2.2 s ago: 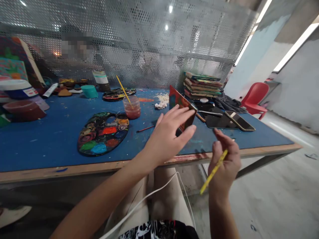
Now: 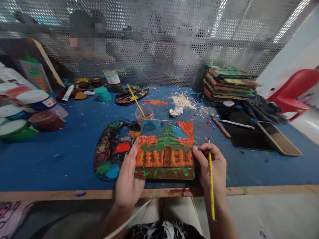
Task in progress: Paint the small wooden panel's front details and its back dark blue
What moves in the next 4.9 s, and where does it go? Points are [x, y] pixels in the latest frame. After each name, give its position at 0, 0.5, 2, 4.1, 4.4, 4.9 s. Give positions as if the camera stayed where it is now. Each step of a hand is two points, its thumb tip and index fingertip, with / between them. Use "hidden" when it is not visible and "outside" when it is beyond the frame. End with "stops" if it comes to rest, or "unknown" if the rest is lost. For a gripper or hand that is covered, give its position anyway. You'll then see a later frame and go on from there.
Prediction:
long yellow paintbrush: [211, 181] [197, 175] [192, 197] [204, 198] [212, 188] [243, 174]
left hand: [126, 152]/[139, 141] [134, 154]/[138, 143] [141, 166]/[143, 147] [138, 168]/[141, 147] [141, 165]/[143, 148] [138, 167]/[140, 152]
right hand: [193, 147]/[200, 150] [191, 150]/[193, 149] [175, 178]/[171, 185] [202, 203]/[188, 195] [196, 175]/[192, 176] [206, 150]/[205, 154]

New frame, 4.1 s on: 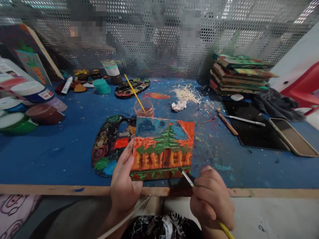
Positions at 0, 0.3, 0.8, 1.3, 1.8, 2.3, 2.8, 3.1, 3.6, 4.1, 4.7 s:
long yellow paintbrush: [207, 204] [217, 196] [257, 183] [263, 172] [253, 182] [255, 181] [244, 181] [239, 173] [240, 175] [240, 194] [246, 189]
left hand: [136, 166]/[139, 144] [139, 162]/[140, 146] [136, 165]/[137, 151] [138, 165]/[139, 151] [138, 166]/[138, 152] [138, 164]/[138, 152] [137, 164]/[138, 150] [138, 163]/[139, 152] [137, 164]/[139, 152] [139, 164]/[141, 151] [140, 165]/[142, 149]
right hand: [205, 212]/[189, 198] [198, 179]/[194, 179] [211, 151]/[210, 155] [227, 146]/[225, 137] [208, 154]/[203, 155] [212, 151]/[206, 154] [207, 153]/[203, 153] [207, 151]/[204, 149] [205, 150]/[202, 147] [205, 162]/[202, 160] [211, 163]/[209, 160]

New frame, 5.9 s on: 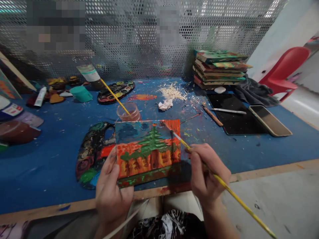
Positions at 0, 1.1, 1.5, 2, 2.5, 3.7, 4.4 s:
long yellow paintbrush: [222, 183] [200, 179] [200, 180] [216, 192] [214, 194] [237, 186] [220, 173]
left hand: [127, 170]/[124, 156] [126, 172]/[124, 156] [127, 171]/[126, 155] [127, 171]/[125, 157] [127, 171]/[127, 155] [121, 167]/[116, 149] [119, 160]/[116, 149]
right hand: [191, 155]/[186, 154] [171, 154]/[166, 152] [173, 154]/[167, 152] [189, 164]/[184, 161] [191, 169]/[186, 167] [205, 158]/[200, 157] [194, 148]/[187, 149]

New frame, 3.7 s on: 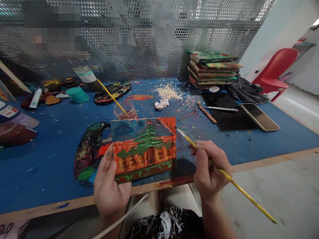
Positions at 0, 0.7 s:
long yellow paintbrush: [224, 173] [209, 163]
left hand: [119, 165]/[113, 147] [116, 157]/[114, 147]
right hand: [197, 151]/[192, 150] [187, 143]/[180, 143]

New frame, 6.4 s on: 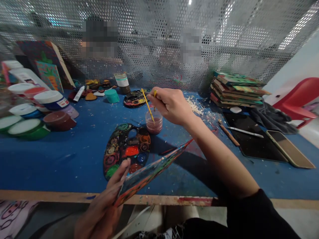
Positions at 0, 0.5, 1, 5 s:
small painted wooden panel: hidden [145, 163] [139, 168] [166, 179]
long yellow paintbrush: [155, 94] [184, 61] [138, 126] [224, 132]
right hand: [148, 97]/[154, 107] [182, 56]/[176, 68] [126, 128]/[117, 157] [227, 165]/[192, 159]

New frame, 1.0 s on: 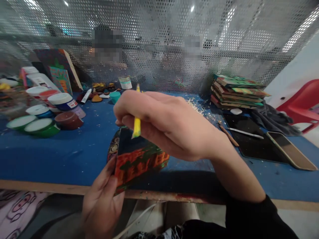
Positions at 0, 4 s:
small painted wooden panel: [140, 161] [163, 171]
long yellow paintbrush: [137, 119] [207, 124]
left hand: [118, 172]/[115, 159] [168, 104]/[173, 112]
right hand: [127, 120]/[120, 143] [212, 154]/[179, 145]

